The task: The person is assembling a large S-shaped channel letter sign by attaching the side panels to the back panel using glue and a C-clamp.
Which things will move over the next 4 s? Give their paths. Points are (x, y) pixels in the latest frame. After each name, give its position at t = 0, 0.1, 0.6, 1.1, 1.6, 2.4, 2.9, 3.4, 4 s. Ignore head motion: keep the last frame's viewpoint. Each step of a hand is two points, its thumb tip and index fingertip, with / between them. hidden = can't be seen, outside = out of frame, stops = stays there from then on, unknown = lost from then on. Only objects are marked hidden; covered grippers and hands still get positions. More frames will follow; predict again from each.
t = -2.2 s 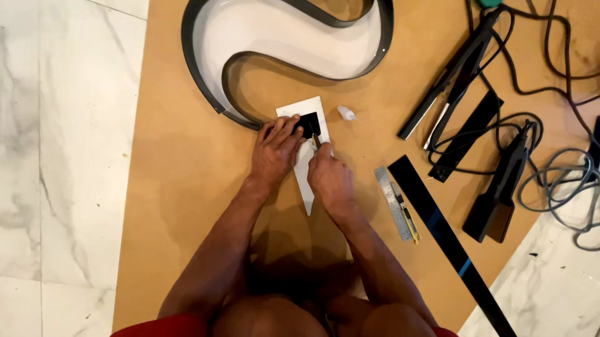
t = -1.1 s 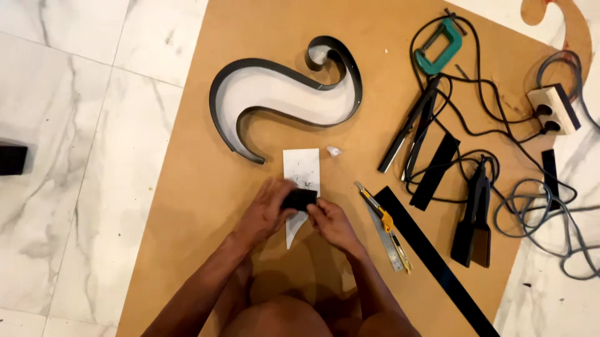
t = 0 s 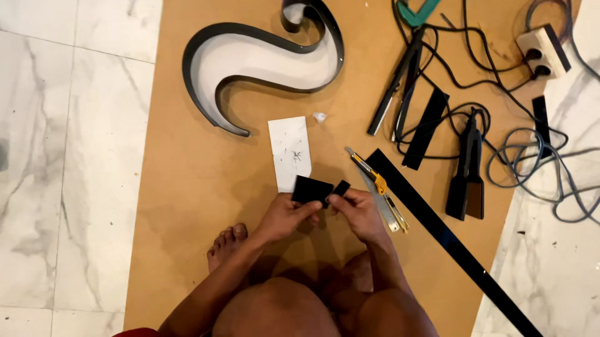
S-shaped channel letter: (263, 60) (263, 60) (263, 60) (270, 70) (278, 93) stops
white pointed scrap board: (291, 156) (291, 156) (291, 161) (362, 170) (378, 185) stops
black rectangular acrylic offcut: (312, 191) (332, 189) (387, 172) stops
small narrow black acrylic piece: (341, 189) (354, 183) (288, 199) (306, 190) (326, 180) (287, 169) stops
left hand: (319, 204)/(316, 215) (324, 210)/(315, 218) (206, 139)/(200, 106) (237, 143)/(233, 140) (290, 175)/(287, 166) (289, 172)/(289, 159) stops
right hand: (334, 198)/(334, 204) (343, 190)/(346, 202) (287, 203)/(287, 195) (364, 205)/(367, 192) (321, 182)/(319, 177) (300, 171)/(298, 170) stops

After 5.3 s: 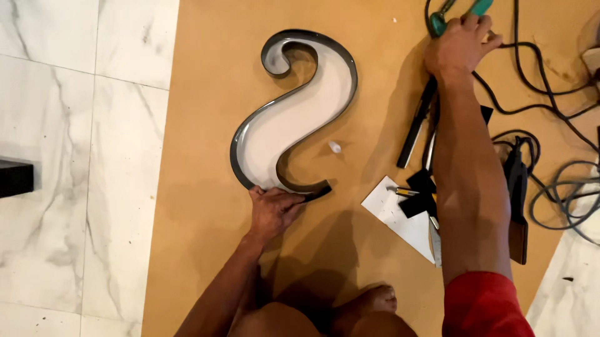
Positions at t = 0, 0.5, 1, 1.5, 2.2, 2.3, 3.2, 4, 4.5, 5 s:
green C-clamp: (459, 17) (402, 116) (324, 249) (312, 272) (315, 278) (317, 266) (311, 226) (309, 229) (309, 223) (310, 223)
left hand: (303, 203)/(304, 200) (300, 201)/(304, 199) (299, 199)/(299, 200) (299, 201)/(300, 200) (299, 198)/(301, 196) (300, 198)/(301, 196) (299, 197)/(298, 194) (298, 198)/(298, 195) (297, 196)/(296, 195) (297, 196)/(291, 195)

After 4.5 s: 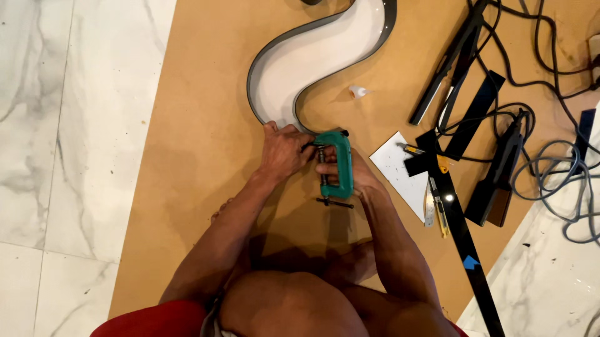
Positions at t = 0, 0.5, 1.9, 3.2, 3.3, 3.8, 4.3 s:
green C-clamp: (335, 166) (332, 168) (322, 169) stops
left hand: (311, 145)/(310, 143) (311, 145)/(306, 142) (308, 152)/(321, 129) (315, 148)/(324, 133) (314, 149)/(324, 134) (313, 148)/(323, 129) (313, 149)/(321, 129)
right hand: (313, 169)/(321, 157) (307, 170)/(318, 160) (303, 167)/(312, 171) (322, 164)/(321, 152) (330, 157)/(330, 148) (330, 147)/(325, 146) (331, 153)/(330, 144)

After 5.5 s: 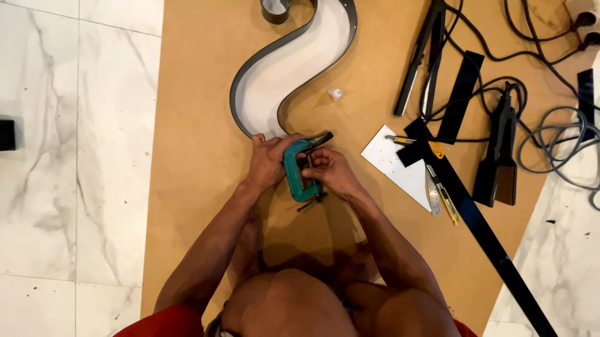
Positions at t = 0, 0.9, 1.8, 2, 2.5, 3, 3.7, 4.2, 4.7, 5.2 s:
green C-clamp: (300, 171) (358, 168) (362, 147) stops
small narrow black acrylic piece: hidden (297, 148) (293, 148) (293, 147) (291, 148) (300, 146) (298, 149) (305, 160) (300, 150) (293, 150)
left hand: (305, 154)/(303, 135) (306, 151)/(306, 136) (300, 153)/(296, 135) (292, 153)/(287, 139) (283, 148)/(281, 137) (296, 150)/(295, 139) (297, 155)/(297, 135) (301, 162)/(307, 154) (297, 154)/(300, 143) (296, 155)/(294, 129)
right hand: (301, 172)/(309, 159) (376, 160)/(365, 153) (359, 151)/(359, 146) (313, 161)/(311, 146) (305, 155)/(306, 151) (316, 146)/(311, 139) (307, 149)/(305, 148) (312, 153)/(303, 152) (313, 152)/(307, 149) (307, 150)/(300, 150)

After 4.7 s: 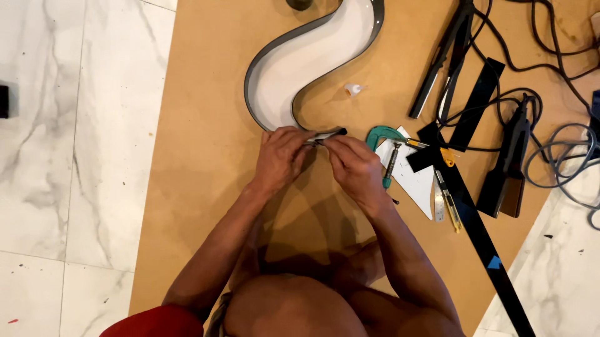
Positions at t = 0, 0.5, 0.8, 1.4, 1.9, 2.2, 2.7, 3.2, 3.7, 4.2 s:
small glue bottle: (353, 89) (353, 89) (353, 89) (353, 89) (353, 89) (353, 89) (353, 89) (353, 89) (365, 87) (375, 141)
left hand: (311, 147)/(316, 136) (309, 148)/(311, 120) (310, 148)/(311, 124) (310, 147)/(312, 128) stops
right hand: (330, 146)/(324, 142) (323, 143)/(315, 143) (325, 144)/(317, 142) (325, 148)/(322, 139) (319, 141)/(317, 137) (321, 143)/(318, 137) (332, 144)/(326, 141) (327, 145)/(321, 139) (352, 92)/(356, 81) (380, 138)/(377, 133)

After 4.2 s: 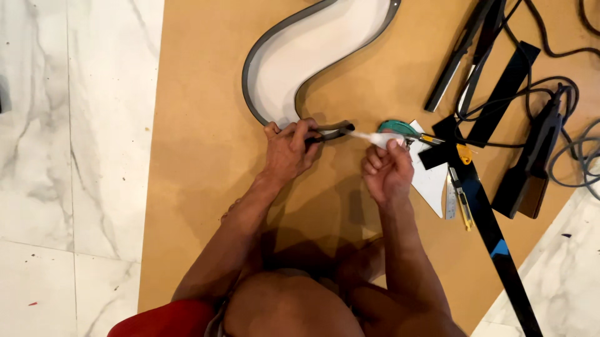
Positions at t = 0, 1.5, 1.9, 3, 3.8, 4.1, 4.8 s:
small glue bottle: (384, 140) (372, 135) (371, 136) (395, 134) (398, 78) stops
right hand: (390, 139)/(386, 133) (372, 132)/(369, 127) (371, 135)/(369, 129) (396, 129)/(397, 127) (352, 149)/(355, 147) (335, 148)/(330, 136) (326, 146)/(324, 137)

